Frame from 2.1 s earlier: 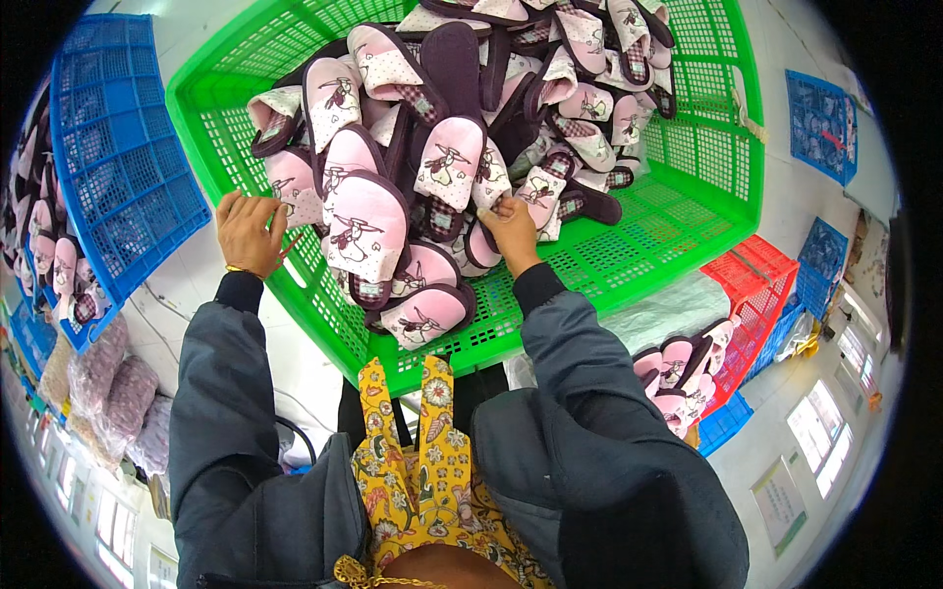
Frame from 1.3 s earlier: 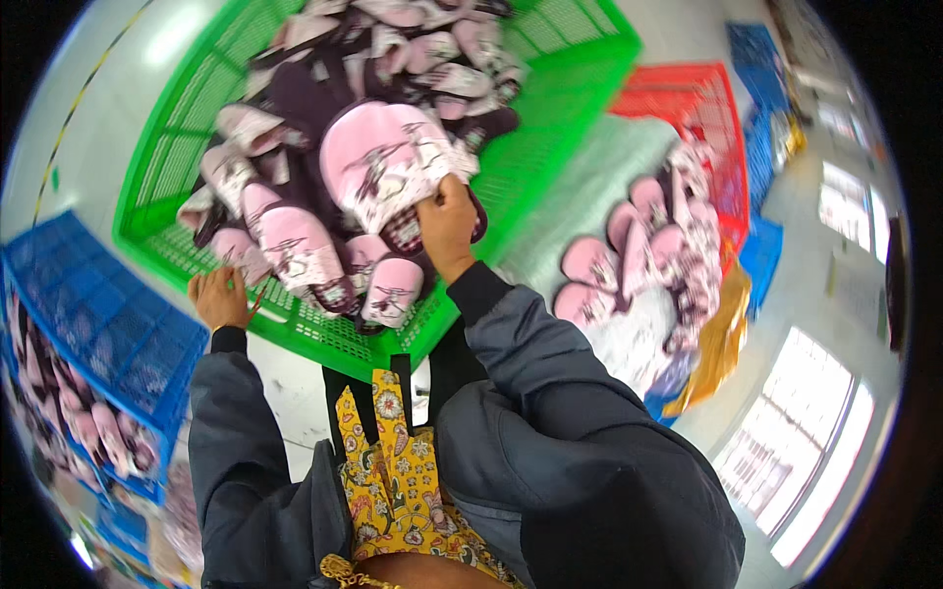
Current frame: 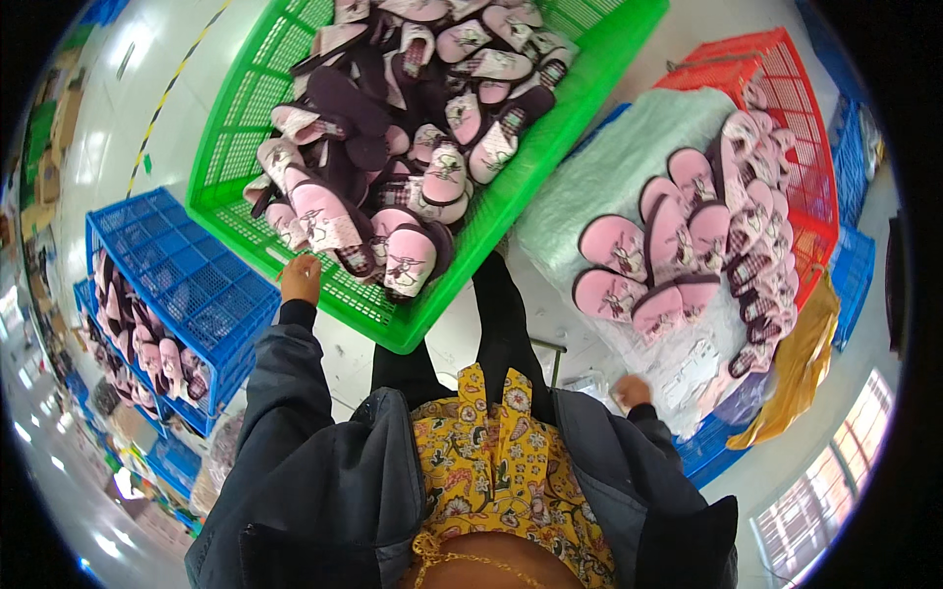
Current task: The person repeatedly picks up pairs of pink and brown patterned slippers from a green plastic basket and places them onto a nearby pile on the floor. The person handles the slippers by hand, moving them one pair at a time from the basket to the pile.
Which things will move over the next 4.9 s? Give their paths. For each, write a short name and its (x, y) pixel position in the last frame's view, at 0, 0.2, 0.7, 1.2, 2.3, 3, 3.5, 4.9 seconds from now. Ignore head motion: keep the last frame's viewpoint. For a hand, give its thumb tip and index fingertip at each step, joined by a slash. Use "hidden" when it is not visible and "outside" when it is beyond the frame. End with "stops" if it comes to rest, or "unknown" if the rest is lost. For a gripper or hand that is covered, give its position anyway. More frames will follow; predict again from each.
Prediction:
pink and brown patterned slipper: (427, 144) (427, 144) (427, 144) (435, 156) (413, 192) (284, 232) (309, 222) (752, 230)
pink and brown patterned slipper: (333, 228) (333, 228) (333, 228) (333, 228) (333, 228) (326, 218) (327, 204) (782, 254)
left hand: (318, 262)/(314, 262) (305, 251)/(302, 250) (284, 239)/(282, 240) (280, 241)/(278, 243) (295, 229)/(292, 225) (287, 247)/(288, 243) (316, 240)/(317, 230) (446, 291)/(447, 282)
right hand: (623, 387)/(625, 385) (555, 369)/(554, 371) (444, 142)/(448, 139) (414, 153)/(421, 138) (454, 185)/(459, 172) (338, 246)/(343, 248) (326, 224)/(327, 217) (729, 246)/(736, 241)

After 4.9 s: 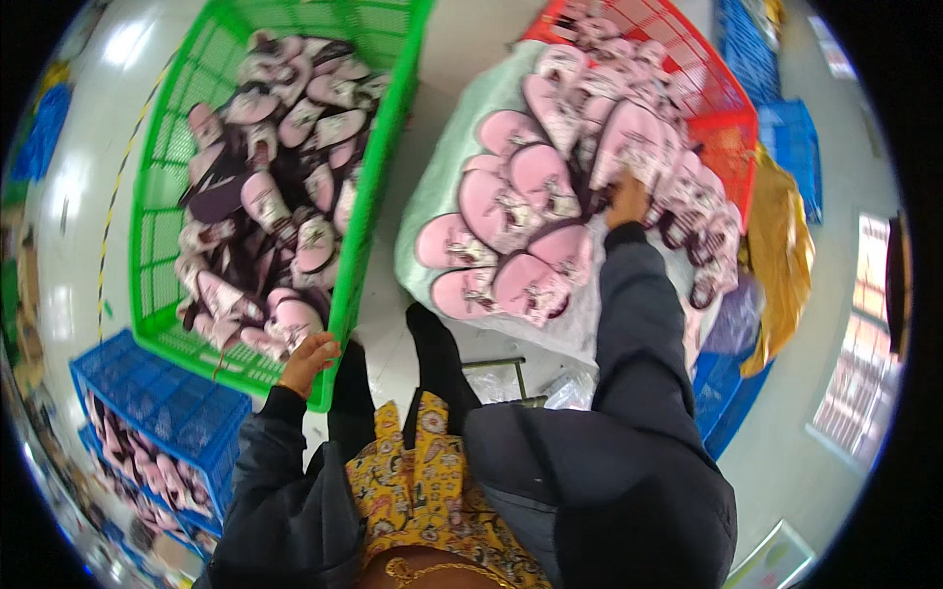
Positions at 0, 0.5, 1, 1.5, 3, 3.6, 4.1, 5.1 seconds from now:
pink and brown patterned slipper: (625, 153) (598, 155) stops
pink and brown patterned slipper: (662, 156) (639, 151) stops
pink and brown patterned slipper: (268, 205) (268, 205) (268, 205) (284, 204) (292, 198) (187, 286) (179, 309) (307, 279)
pink and brown patterned slipper: (189, 280) (189, 280) (189, 280) (189, 280) (189, 280) (189, 280) (183, 276) (314, 204)
left hand: (327, 347)/(331, 339) (242, 338)/(241, 335) (210, 340)/(206, 339) (206, 341)/(204, 343) (210, 342)/(207, 344) (211, 342)/(208, 343) (211, 341)/(209, 343) (256, 349)/(254, 349)
right hand: (609, 183)/(614, 174) (365, 264)/(367, 253) (297, 217)/(301, 221) (295, 187)/(303, 197) (295, 200)/(308, 198) (200, 261)/(200, 266) (186, 287)/(187, 285) (350, 240)/(358, 237)

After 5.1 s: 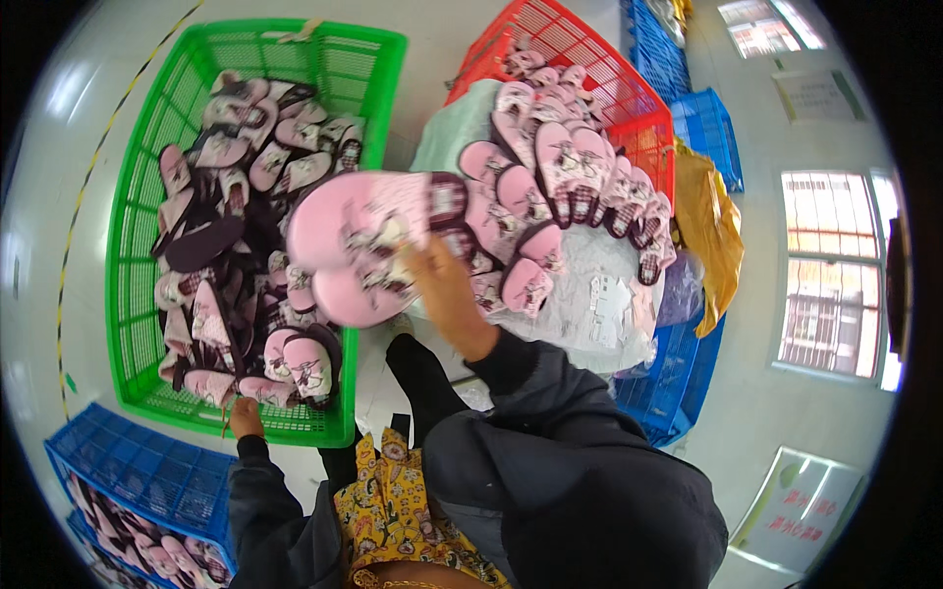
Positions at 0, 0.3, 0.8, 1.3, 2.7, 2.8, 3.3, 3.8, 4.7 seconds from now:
pink and brown patterned slipper: (376, 286) (566, 199) (589, 191) (614, 185) stops
pink and brown patterned slipper: (377, 218) (608, 169) (613, 184) (637, 193) stops
pink and brown patterned slipper: (203, 244) (203, 244) (203, 244) (203, 244) (215, 256) (214, 259) (180, 279) stops
pink and brown patterned slipper: hidden hidden hidden hidden hidden hidden (221, 234) (248, 233) (257, 246)
left hand: (252, 400)/(249, 401) (285, 383)/(281, 385) (305, 400)/(300, 403) (278, 396)/(275, 401) unknown
right hand: (405, 249)/(403, 249) (616, 197)/(603, 198) (599, 195)/(611, 189) (588, 201)/(578, 200) (211, 236)/(216, 232) (210, 237)/(213, 235) (191, 282)/(188, 269) (255, 260)/(263, 248) (278, 249)/(272, 244)

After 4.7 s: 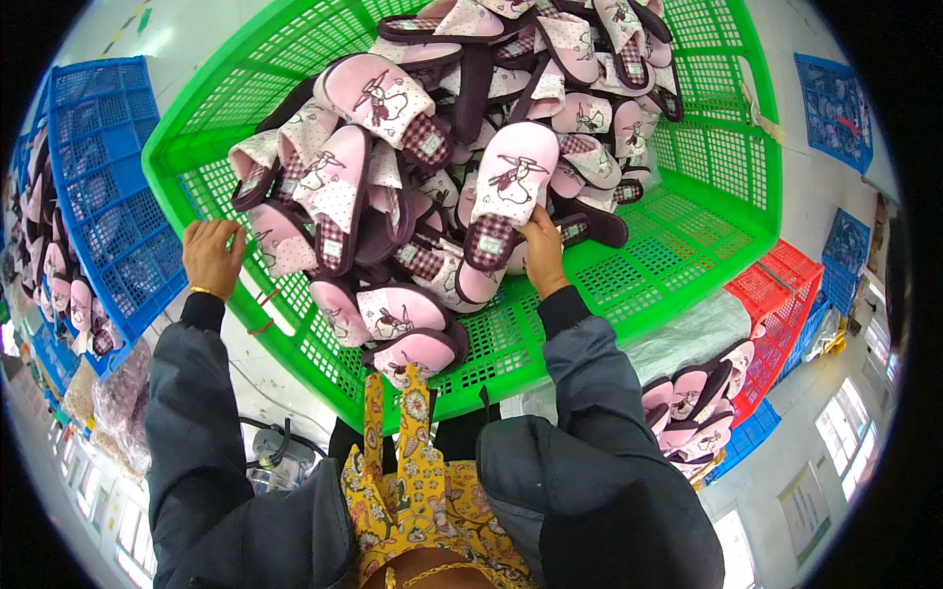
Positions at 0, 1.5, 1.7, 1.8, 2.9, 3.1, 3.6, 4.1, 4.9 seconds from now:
pink and brown patterned slipper: (385, 107) (385, 107) (387, 97) (390, 98) (690, 495) (702, 470) (696, 445) (698, 476) (698, 476)
pink and brown patterned slipper: (508, 191) (365, 141) (355, 137) (356, 135) (647, 476) (667, 455) (669, 425) (681, 471) (681, 471)
left hand: (242, 228)/(236, 230) (249, 227)/(243, 229) (248, 229)/(243, 230) (247, 230)/(243, 231) (293, 292)/(289, 288) (326, 319)/(319, 313) (327, 333)/(326, 330) (299, 278)/(294, 275) (243, 219)/(236, 222)
right hand: (518, 220)/(514, 200) (419, 142)/(444, 128) (392, 137)/(408, 134) (396, 115)/(395, 120) (668, 498)/(669, 481) (686, 475)/(687, 464) (655, 436)/(679, 429) (613, 436)/(610, 426) (421, 145)/(430, 138)

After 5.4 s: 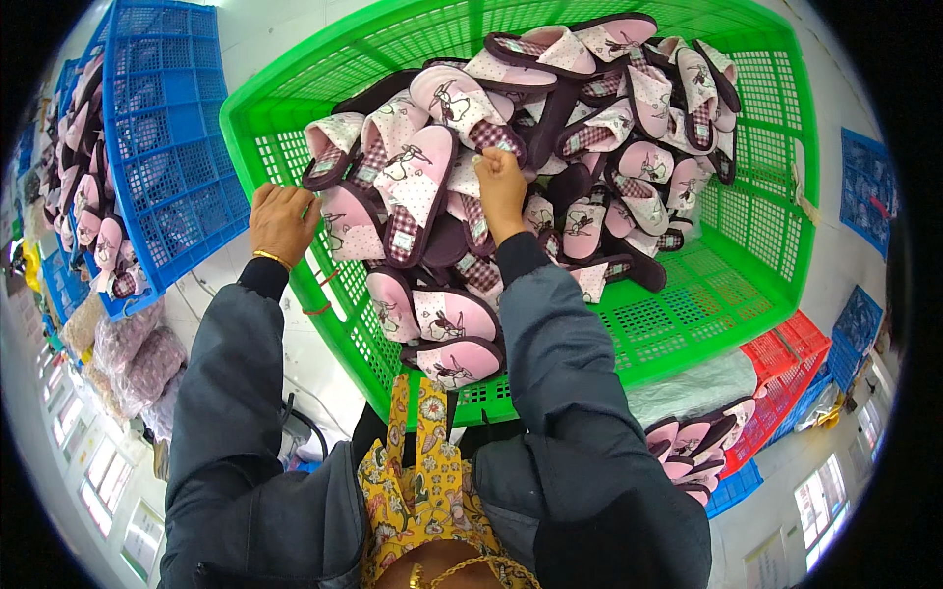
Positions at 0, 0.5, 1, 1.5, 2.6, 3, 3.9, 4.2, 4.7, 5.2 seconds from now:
pink and brown patterned slipper: (466, 112) (463, 112) (463, 112) (464, 111) (636, 516) (639, 490) (639, 521) (639, 521) hidden hidden
pink and brown patterned slipper: (417, 190) (419, 190) (442, 157) (441, 151) (585, 525) (604, 494) (599, 512) (599, 512) hidden hidden
pink and brown patterned slipper: (510, 74) (510, 74) (510, 74) (510, 74) (510, 74) (510, 74) (510, 74) (510, 74) (510, 74) (495, 125)
left hand: (318, 201)/(310, 204) (318, 202)/(310, 205) (319, 201)/(311, 207) (319, 204)/(312, 208) (366, 255)/(363, 248) (391, 313)/(383, 302) (346, 249)/(341, 242) (319, 205)/(313, 203) stops
right hand: (477, 160)/(488, 154) (419, 205)/(460, 162) (474, 155)/(480, 130) (452, 155)/(486, 136) (606, 533)/(610, 525) (630, 508)/(624, 495) (581, 486)/(583, 479) (512, 345)/(513, 338) (487, 139)/(487, 147) (545, 132)/(546, 132)

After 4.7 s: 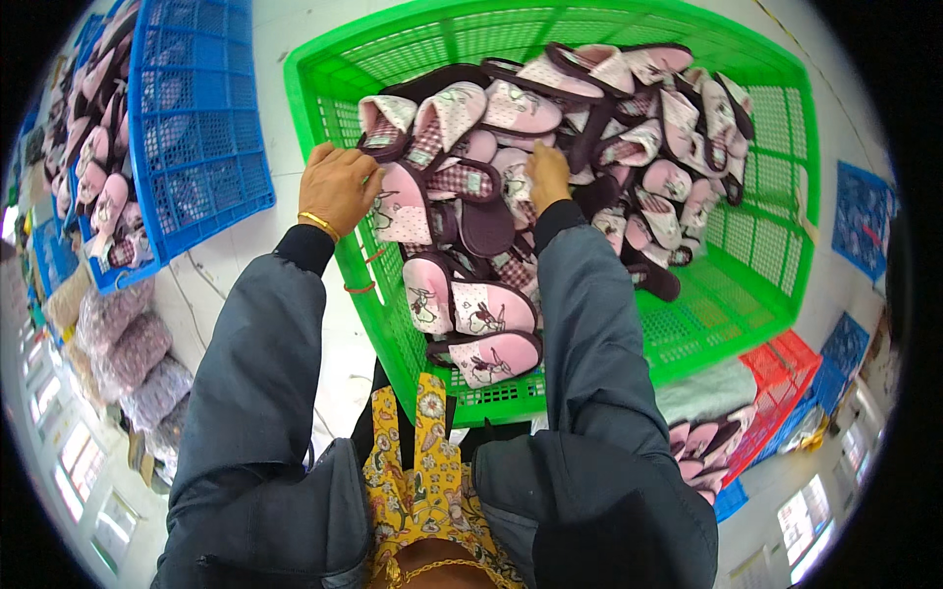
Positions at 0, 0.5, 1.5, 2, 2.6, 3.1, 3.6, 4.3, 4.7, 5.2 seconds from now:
pink and brown patterned slipper: (517, 110) (545, 129) (519, 225) (523, 224) (465, 206) (472, 199) (478, 209) stops
left hand: (379, 172)/(370, 175) (379, 176)/(369, 177) (378, 173)/(369, 172) (377, 172)/(368, 171) (375, 173)/(367, 174) (378, 170)/(367, 172) (374, 173)/(367, 172) (365, 175)/(359, 174) (355, 178)/(353, 176) (363, 171)/(357, 170)
right hand: (534, 141)/(533, 149) (589, 142)/(589, 143) (546, 208)/(544, 211) (533, 222)/(543, 207) (494, 228)/(500, 205) (486, 229)/(496, 201) (531, 214)/(538, 204) (570, 180)/(580, 176) (565, 173)/(573, 177) (584, 178)/(594, 179)

